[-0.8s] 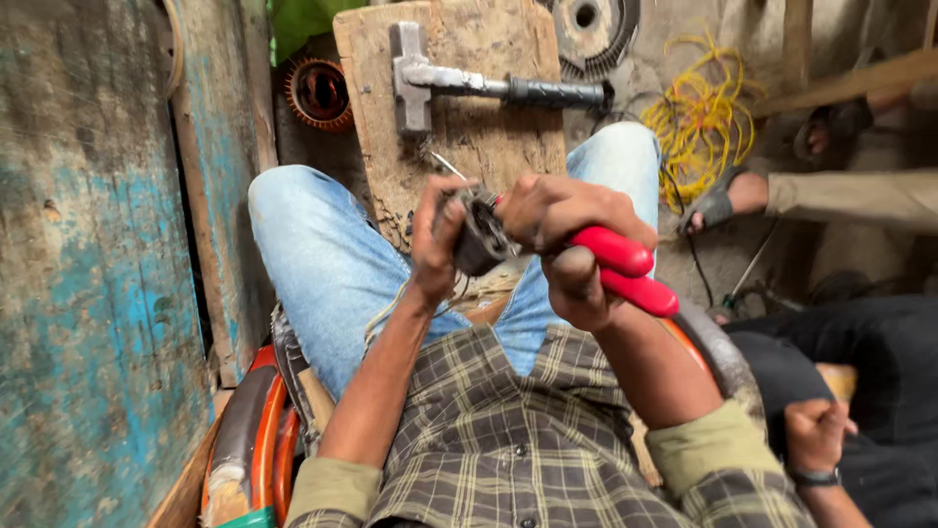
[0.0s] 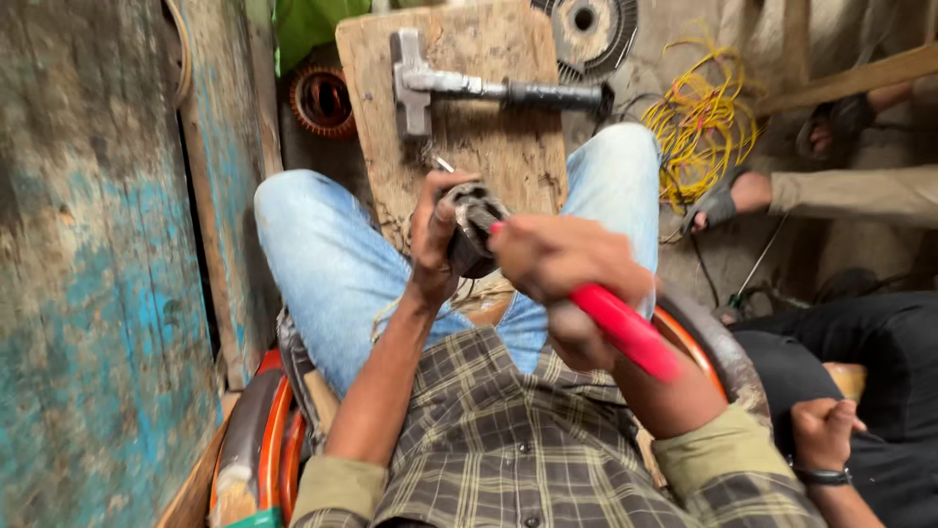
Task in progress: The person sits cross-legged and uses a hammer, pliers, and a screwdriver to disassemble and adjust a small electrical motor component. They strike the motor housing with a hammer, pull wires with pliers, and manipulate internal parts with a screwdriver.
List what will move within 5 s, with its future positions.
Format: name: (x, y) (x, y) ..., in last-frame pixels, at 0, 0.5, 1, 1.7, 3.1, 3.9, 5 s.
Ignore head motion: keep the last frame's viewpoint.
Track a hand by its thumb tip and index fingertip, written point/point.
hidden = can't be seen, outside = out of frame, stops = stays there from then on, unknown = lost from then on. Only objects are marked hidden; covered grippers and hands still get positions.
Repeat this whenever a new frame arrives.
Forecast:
red-handled pliers: (575, 283) (581, 262) (689, 297) (648, 310) (541, 182) (544, 186) (594, 195)
laminated metal motor stator: (473, 232) (476, 236) (465, 218) (465, 223) (489, 149) (491, 142) (570, 148)
dark wire coil with leads: hidden hidden hidden hidden (446, 170) (444, 182) (536, 66)
left hand: (448, 205)/(470, 185) (447, 214)/(468, 186) (441, 227)/(466, 177) (451, 228)/(471, 176) (481, 200)/(458, 169) (500, 199)/(487, 187) (544, 92)/(527, 99)
right hand: (549, 305)/(547, 297) (605, 285)/(560, 262) (650, 315)/(601, 287) (661, 359)/(632, 327) (511, 174)/(514, 134) (534, 163)/(526, 134) (623, 162)/(587, 126)

